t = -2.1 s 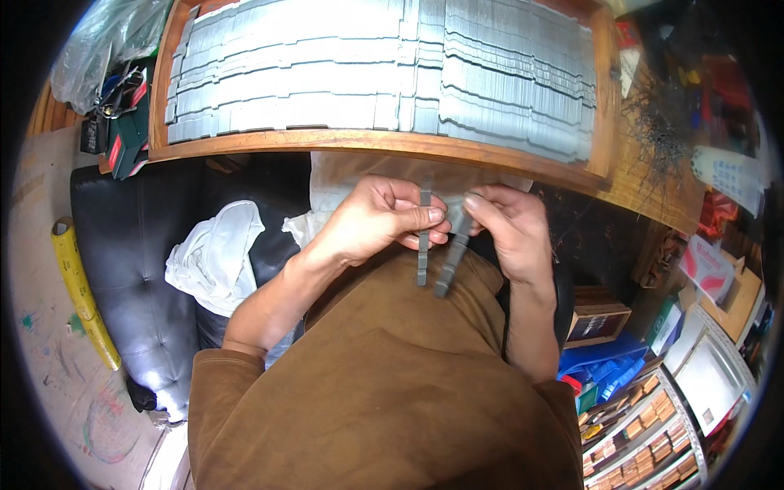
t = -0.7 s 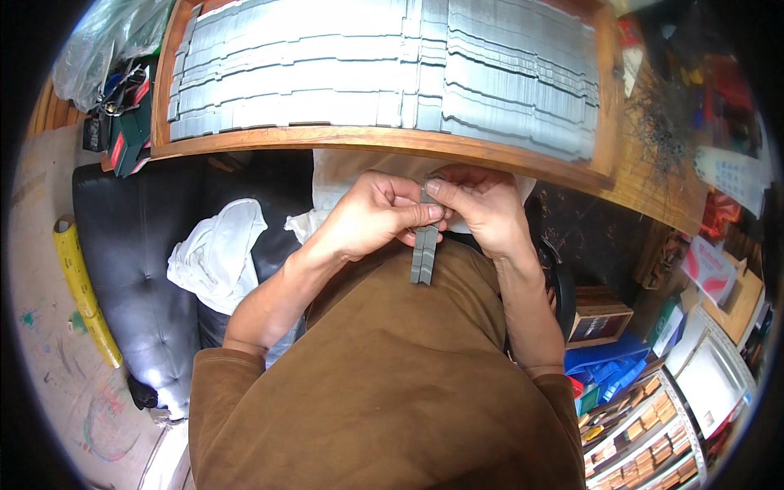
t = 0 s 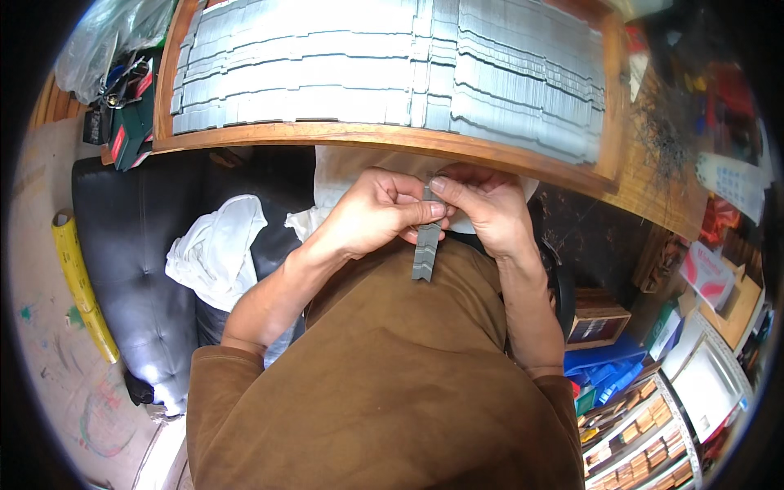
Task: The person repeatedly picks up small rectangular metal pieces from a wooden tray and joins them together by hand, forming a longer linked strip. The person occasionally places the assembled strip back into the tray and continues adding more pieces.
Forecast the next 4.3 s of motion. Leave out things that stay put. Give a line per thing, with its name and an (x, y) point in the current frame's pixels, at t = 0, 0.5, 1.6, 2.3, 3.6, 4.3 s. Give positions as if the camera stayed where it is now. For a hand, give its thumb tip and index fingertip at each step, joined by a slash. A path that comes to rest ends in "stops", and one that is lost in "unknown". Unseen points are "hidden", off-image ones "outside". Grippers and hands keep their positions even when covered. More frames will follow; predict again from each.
second stack of thin grey metal strips: (431, 238) (435, 238) (592, 277) (443, 245) (581, 260) (436, 232)
right hand: (438, 182)/(440, 176) (445, 185)/(443, 181) (650, 243)/(641, 229) (448, 197)/(443, 195) (642, 220)/(633, 215) (454, 215)/(460, 210)

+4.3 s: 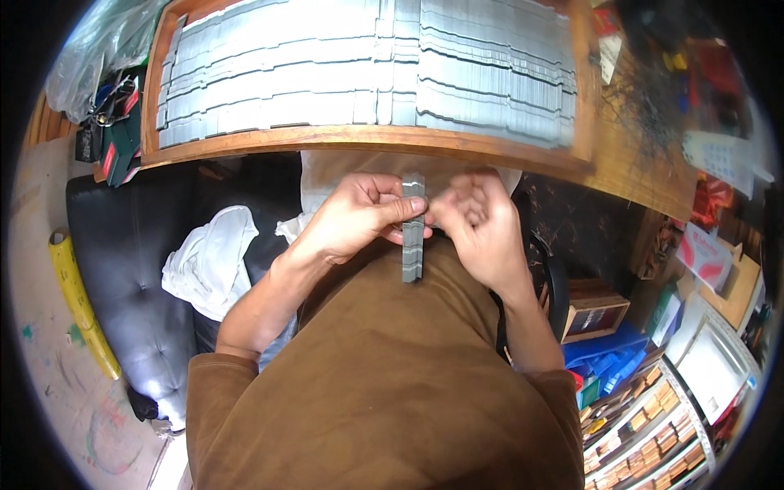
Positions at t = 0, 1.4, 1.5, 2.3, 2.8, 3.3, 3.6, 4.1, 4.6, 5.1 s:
second stack of thin grey metal strips: (418, 229) (425, 238) (426, 238) (422, 234) (421, 234) (421, 235) (419, 235) (487, 254) (495, 248) (424, 241)
left hand: (421, 201)/(425, 203) (432, 215)/(424, 224) (433, 216)/(427, 226) (428, 209)/(433, 211) (429, 207)/(433, 210) (429, 208)/(433, 212) (429, 210)/(433, 214) (411, 195)/(414, 190) (441, 214)/(444, 208) (430, 220)/(435, 220)
right hand: (434, 211)/(441, 206) (431, 180)/(426, 183) (436, 175)/(427, 182) (422, 185)/(419, 171) (422, 183)/(419, 171) (426, 184)/(423, 180) (422, 184)/(419, 184) (508, 206)/(499, 210) (522, 198)/(514, 198) (420, 197)/(418, 191)

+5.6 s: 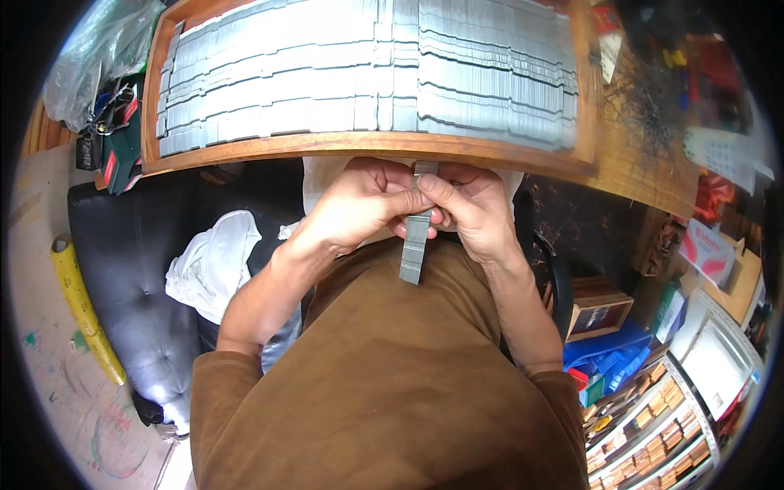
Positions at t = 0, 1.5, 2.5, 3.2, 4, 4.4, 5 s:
left hand: (434, 197)/(438, 202) (436, 199)/(441, 204) (428, 205)/(438, 203) (426, 204)/(434, 202) (432, 197)/(436, 202) (430, 201)/(435, 206) (413, 226)/(416, 212)
right hand: (426, 179)/(419, 181) (428, 175)/(419, 185) (417, 180)/(417, 174) (414, 181)/(416, 165) (422, 174)/(413, 175) (422, 181)/(418, 184) (414, 222)/(409, 207)

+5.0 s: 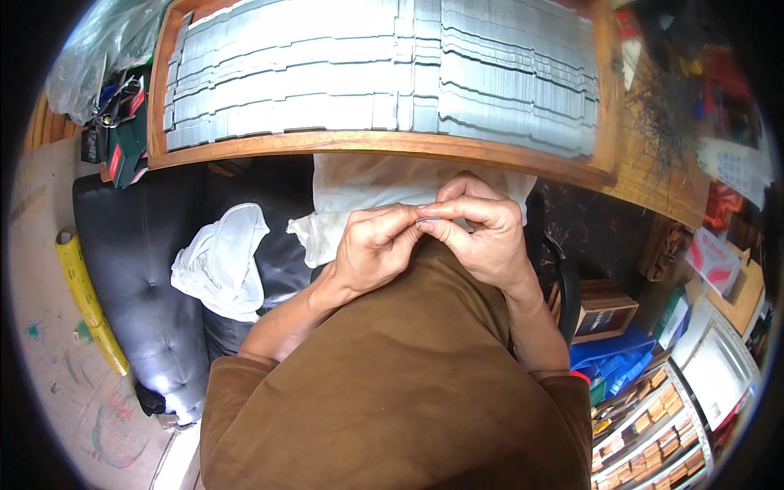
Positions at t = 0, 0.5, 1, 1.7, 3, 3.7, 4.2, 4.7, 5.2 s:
stack of thin grey metal strips: (420, 220) (422, 226) (421, 227) (423, 229) (419, 222) (425, 223) (398, 210) (371, 227) (374, 227)
left hand: (425, 225)/(430, 211) (423, 230)/(434, 216) (419, 229)/(433, 219) (426, 234)/(436, 220) (429, 232)/(438, 212) (439, 190)/(445, 192) (399, 213)/(409, 198) (376, 229)/(383, 216) (377, 227)/(386, 217)
right hand: (427, 222)/(423, 207) (430, 232)/(435, 214) (432, 231)/(442, 222) (436, 228)/(447, 225) (439, 220)/(445, 213) (438, 171)/(428, 175) (398, 217)/(399, 198) (375, 228)/(367, 214) (379, 231)/(374, 218)

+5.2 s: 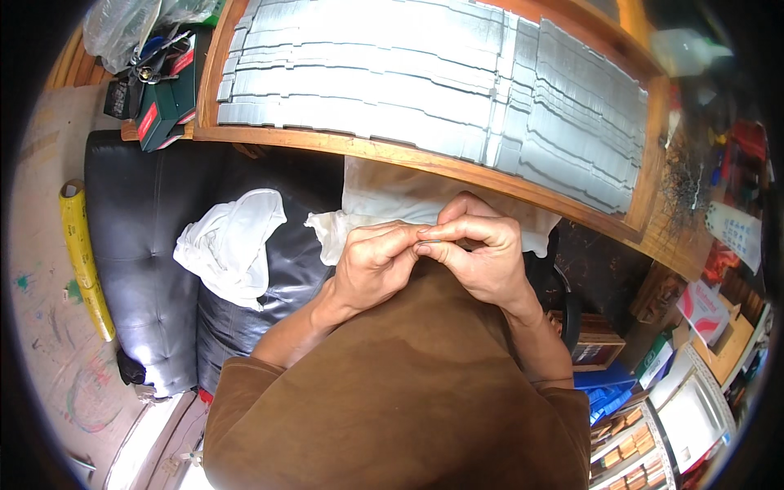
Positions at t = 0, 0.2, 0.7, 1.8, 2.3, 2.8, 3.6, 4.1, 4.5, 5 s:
stack of thin grey metal strips: (419, 241) (420, 242) (423, 246) (436, 249) (434, 248) (432, 247) (440, 239) (450, 238) (466, 247) (468, 256)
single thin metal strip: hidden hidden hidden hidden hidden hidden (509, 264) (616, 286) hidden hidden
left hand: (418, 241)/(430, 233) (420, 242)/(432, 234) (424, 247)/(436, 239) (436, 250)/(449, 243) (435, 248)/(445, 239) (436, 252)/(442, 238) (437, 241)/(448, 231) (463, 251)/(471, 242) (473, 260)/(482, 252) (488, 232)/(484, 241)
right hand: (424, 246)/(423, 233) (425, 246)/(424, 234) (427, 250)/(432, 240) (443, 254)/(456, 248) (448, 251)/(459, 243) (442, 253)/(446, 241) (536, 265)/(547, 265) (644, 254)/(650, 250) (476, 240)/(482, 231) (486, 213)/(478, 214)

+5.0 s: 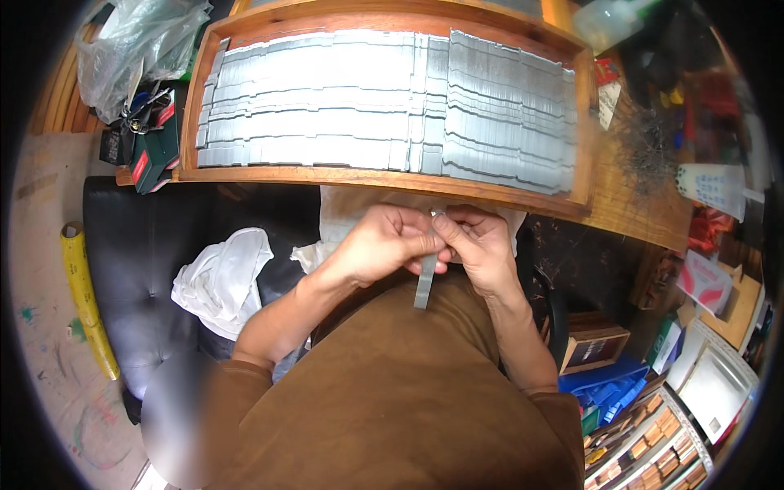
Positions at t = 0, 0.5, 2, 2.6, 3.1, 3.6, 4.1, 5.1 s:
stack of thin grey metal strips: (429, 262) (418, 248) (412, 256) (411, 255) (411, 255) (414, 239) (431, 266) (404, 251)
left hand: (443, 237)/(443, 247) (424, 255)/(430, 241) (417, 261)/(421, 248) (415, 260)/(421, 247) (414, 259)/(420, 248) (425, 250)/(424, 254) (443, 254)/(448, 250) (409, 254)/(418, 243)
right hand: (440, 220)/(434, 223) (423, 249)/(425, 238) (420, 256)/(430, 252) (422, 253)/(429, 249) (425, 251)/(432, 247) (693, 213)/(692, 208) (445, 232)/(444, 223) (408, 254)/(412, 244)

